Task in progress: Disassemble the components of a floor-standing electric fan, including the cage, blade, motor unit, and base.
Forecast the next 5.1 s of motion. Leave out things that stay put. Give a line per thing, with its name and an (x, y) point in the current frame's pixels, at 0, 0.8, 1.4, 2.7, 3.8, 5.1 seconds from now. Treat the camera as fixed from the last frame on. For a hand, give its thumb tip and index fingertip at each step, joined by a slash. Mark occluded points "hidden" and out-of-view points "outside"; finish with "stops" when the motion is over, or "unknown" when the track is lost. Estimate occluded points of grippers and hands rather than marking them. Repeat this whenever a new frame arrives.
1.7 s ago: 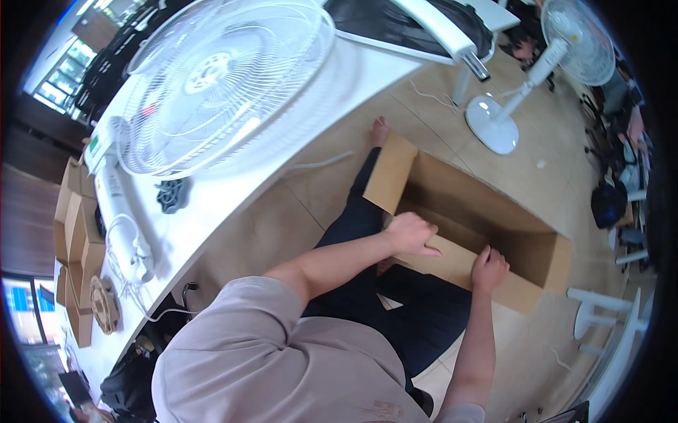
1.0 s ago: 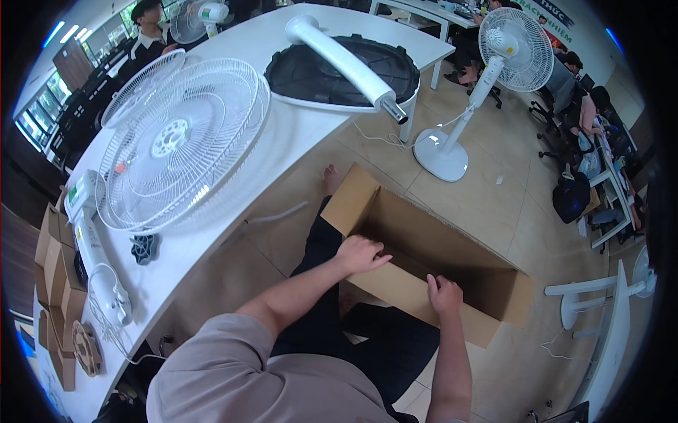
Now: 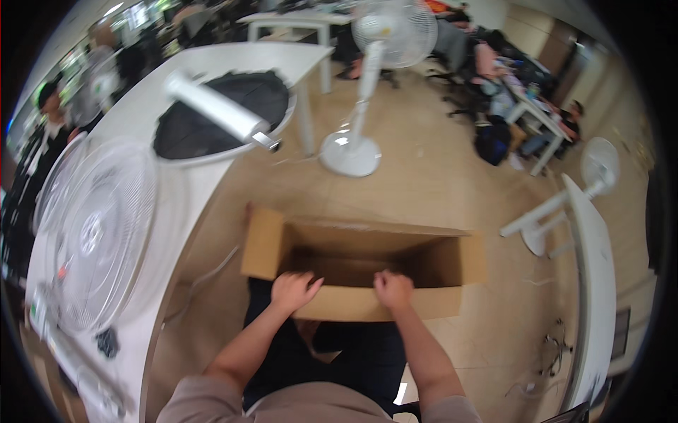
left hand: (321, 281)/(308, 284) (347, 301)/(335, 282) (348, 300)/(334, 283) (344, 288)/(332, 276) (321, 282)/(309, 275) (314, 274)/(307, 275)
right hand: (377, 275)/(384, 283) (371, 269)/(376, 276) (371, 270)/(376, 275) (421, 281)/(426, 289) (416, 274)/(418, 284) (425, 276)/(425, 283)

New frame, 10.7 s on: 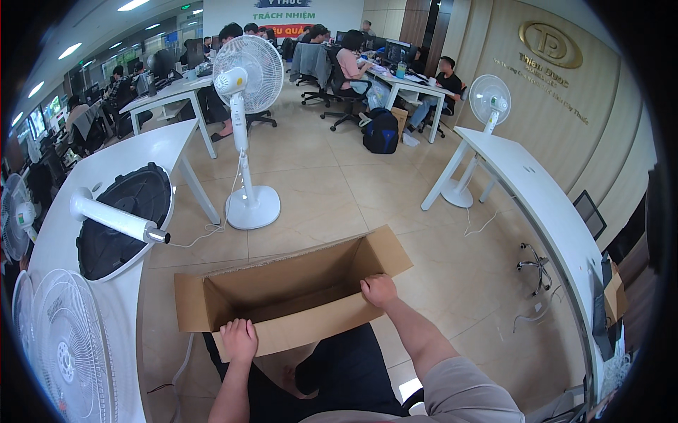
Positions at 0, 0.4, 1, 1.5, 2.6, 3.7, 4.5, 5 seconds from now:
left hand: (249, 321)/(247, 328) (250, 322)/(247, 328) (253, 321)/(249, 327) (257, 321)/(253, 326) (256, 316)/(252, 321) (168, 231)/(181, 225) (158, 218)/(168, 220) (157, 223)/(171, 224)
right hand: (363, 282)/(368, 287) (362, 281)/(367, 284) (364, 279)/(368, 285) (330, 297)/(337, 300) (299, 295)/(307, 294) (298, 290)/(306, 292) stops

